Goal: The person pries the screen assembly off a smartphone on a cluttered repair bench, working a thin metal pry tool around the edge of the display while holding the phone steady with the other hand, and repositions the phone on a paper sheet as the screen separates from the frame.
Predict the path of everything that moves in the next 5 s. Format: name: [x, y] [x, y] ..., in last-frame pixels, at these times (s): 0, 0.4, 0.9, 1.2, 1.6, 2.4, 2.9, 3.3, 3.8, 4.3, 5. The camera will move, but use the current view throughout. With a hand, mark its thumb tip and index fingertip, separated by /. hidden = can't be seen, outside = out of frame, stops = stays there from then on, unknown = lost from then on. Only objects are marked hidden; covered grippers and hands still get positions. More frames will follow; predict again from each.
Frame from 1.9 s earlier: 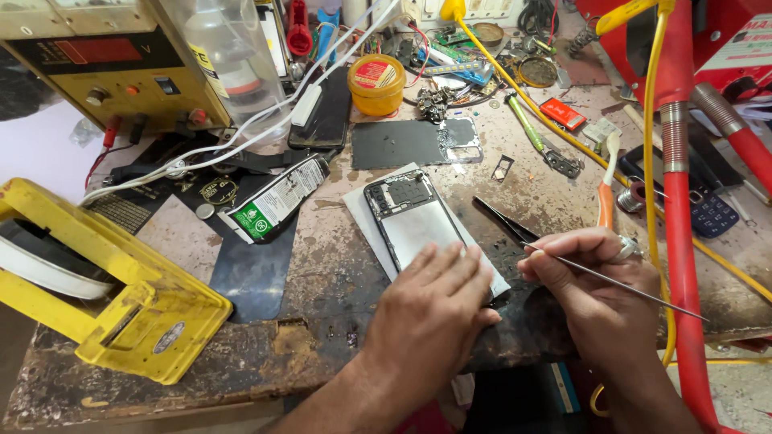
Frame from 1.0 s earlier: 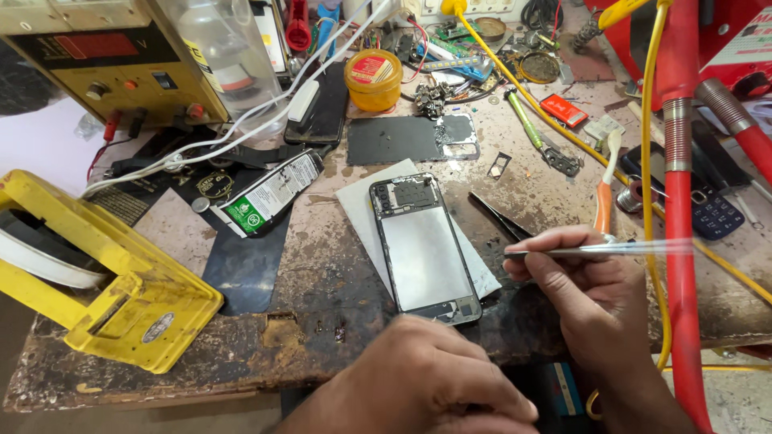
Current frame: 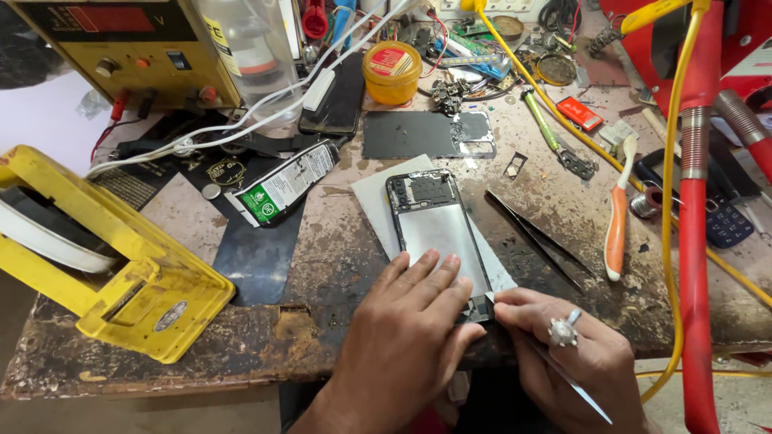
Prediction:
opened smartphone frame: [438, 244] [440, 243] [442, 243] [442, 243] [442, 243] [441, 243] [440, 243] [439, 245] [438, 250] [436, 250] [426, 260]
thin metal pry tool: [557, 370] [561, 322] [576, 333] [561, 322] [575, 324] [580, 327] [561, 267] [556, 317] [561, 320] [528, 248] [566, 208]
left hand: [476, 332]/[465, 280] [480, 334]/[469, 284] [486, 331]/[473, 283] [488, 332]/[476, 282] [489, 333]/[478, 281] [487, 334]/[478, 280] [485, 335]/[473, 283] [483, 338]/[474, 280] [486, 343]/[475, 286] [491, 351]/[471, 299] [459, 365]/[452, 310]
right hand: [508, 315]/[506, 306] [520, 314]/[513, 304] [522, 311]/[523, 303] [513, 298]/[512, 290] [516, 293]/[517, 284] [517, 291]/[515, 279] [513, 263]/[508, 256] [514, 291]/[515, 285] [523, 305]/[522, 295] [480, 231]/[481, 220] [509, 205]/[507, 202]

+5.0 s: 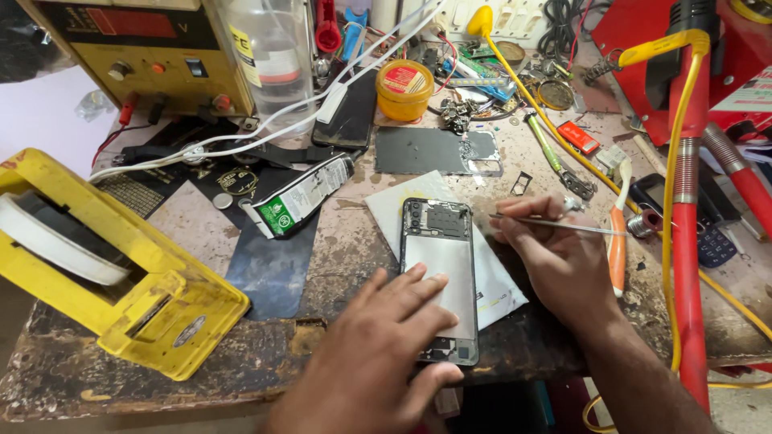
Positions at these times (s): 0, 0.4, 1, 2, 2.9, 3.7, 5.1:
opened smartphone frame: [439, 275] [433, 282] [434, 284] [434, 284] [448, 297] [454, 297] [460, 299]
thin metal pry tool: [560, 225] [552, 240] [545, 255] [616, 222] [524, 290] [524, 285] [535, 278]
left hand: [461, 378]/[455, 323] [468, 241]/[458, 208] [420, 151]/[412, 153] [489, 197]/[461, 187] [475, 301]/[456, 208] [494, 292]/[460, 208] [502, 277]/[463, 206]
right hand: [505, 220]/[503, 218] [501, 228]/[501, 224] [495, 242]/[498, 236] [570, 222]/[565, 211] [486, 263]/[496, 255] [494, 256]/[503, 251] [502, 257]/[505, 246]

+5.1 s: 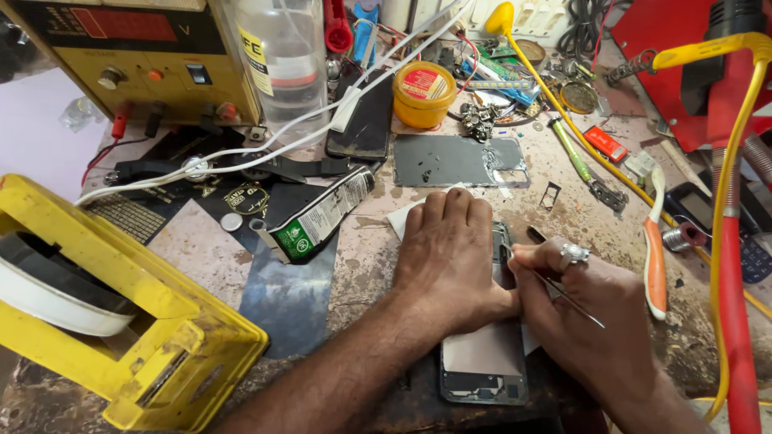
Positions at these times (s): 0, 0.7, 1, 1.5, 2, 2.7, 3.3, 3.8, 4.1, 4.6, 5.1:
opened smartphone frame: [481, 313] [477, 308] [479, 309] [481, 304] [482, 304] [483, 302] [474, 304] [457, 299] [446, 297] [437, 292] [437, 292]
thin metal pry tool: [556, 288] [551, 278] [555, 275] [557, 263] [552, 262] [552, 265] [546, 266] [590, 233] [576, 237] [535, 250] [550, 243]
left hand: [519, 287]/[477, 212] [511, 292]/[467, 210] [514, 288]/[470, 213] [515, 288]/[471, 211] [512, 286]/[469, 211] [515, 284]/[471, 207] [509, 286]/[467, 210] [513, 284]/[466, 183] [478, 226]/[474, 220] [472, 179]/[449, 191] [469, 167]/[449, 173]
right hand: [520, 266]/[523, 255] [515, 256]/[520, 246] [519, 253]/[526, 249] [517, 245]/[528, 248] [518, 252]/[522, 241] [515, 244]/[526, 239] [510, 249]/[521, 241] [537, 221]/[543, 217] [531, 210]/[524, 203] [512, 215]/[503, 210] [526, 205]/[518, 198]

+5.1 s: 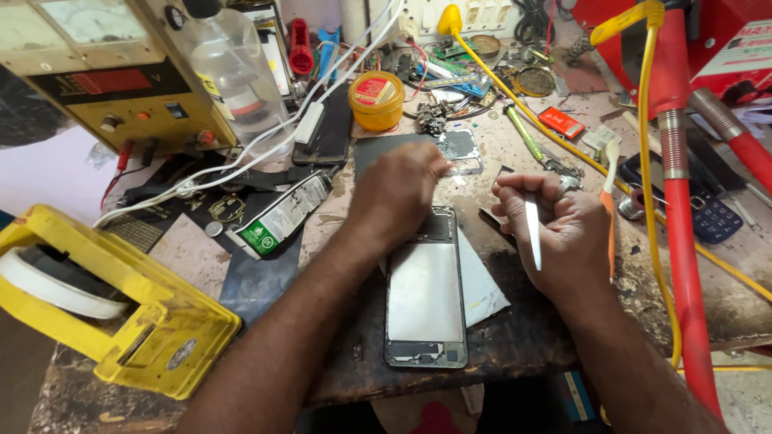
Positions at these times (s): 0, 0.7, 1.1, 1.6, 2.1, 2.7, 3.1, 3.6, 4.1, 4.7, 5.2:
opened smartphone frame: [425, 282] [424, 282] [437, 267] [407, 256] [408, 256] [446, 259] [463, 245] stops
thin metal pry tool: [533, 227] [539, 293] [536, 273] [509, 366] [547, 332] [585, 303] [576, 321] [567, 362] [558, 337] [551, 357] [549, 356]
white paper sheet: [437, 258] [437, 258] [427, 254] [405, 262] [401, 259] [433, 272] [447, 264] stops
left hand: [447, 161]/[432, 169] [474, 379]/[377, 274] [500, 348]/[379, 255] [445, 334]/[333, 244] [457, 323]/[336, 232] [445, 369]/[427, 213] [442, 338]/[410, 186] [445, 307]/[405, 178] stops
right hand: [505, 191]/[499, 186] [498, 258]/[507, 242] [506, 245]/[515, 229] [468, 334]/[458, 317] [502, 294]/[490, 272] [523, 295]/[511, 272] [514, 320]/[514, 299] [525, 362]/[497, 339] [523, 354]/[500, 337] [500, 344]/[481, 329] [500, 339]/[481, 329]

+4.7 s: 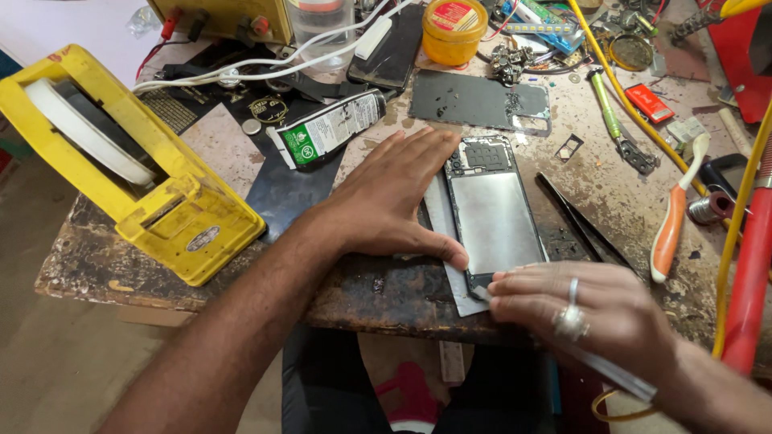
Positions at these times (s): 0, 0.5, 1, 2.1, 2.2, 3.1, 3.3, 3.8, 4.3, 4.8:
thin metal pry tool: [564, 344] [563, 342] [564, 359] [573, 340] [563, 343] [543, 361] [537, 353] [538, 365] [541, 369] [528, 343]
right hand: [512, 320]/[498, 300] [513, 315]/[498, 300] [513, 327]/[504, 307] [512, 329]/[504, 314] [517, 317]/[503, 304] [508, 322]/[493, 307] [509, 316]/[495, 300] [509, 313]/[494, 299] [502, 304]/[491, 295] [509, 311]/[490, 289]

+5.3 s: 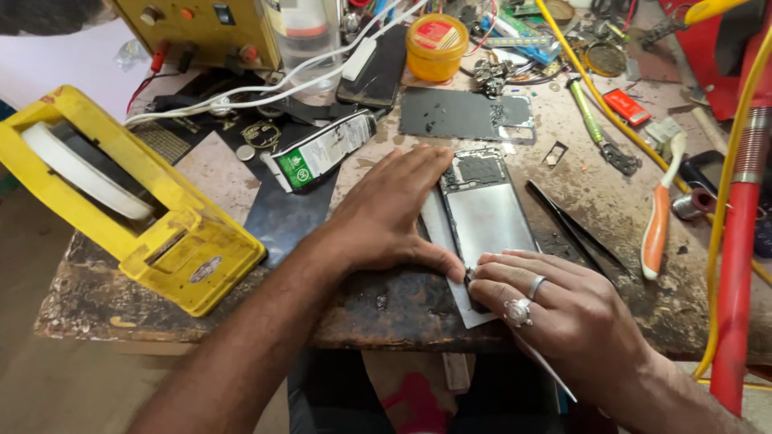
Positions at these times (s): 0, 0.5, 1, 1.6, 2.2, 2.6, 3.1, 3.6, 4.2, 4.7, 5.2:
thin metal pry tool: [522, 340] [534, 350] [531, 328] [535, 354] [535, 335] [523, 328] [535, 351] [516, 305] [511, 292] [508, 289] [517, 302]
right hand: [500, 324]/[483, 297] [502, 314]/[488, 292] [504, 295]/[481, 278] [503, 301]/[484, 284] [503, 286]/[487, 277] [494, 297]/[473, 273] [497, 302]/[480, 279] [505, 290]/[473, 267] [496, 278]/[474, 257] [489, 269]/[471, 253] [498, 267]/[472, 247]

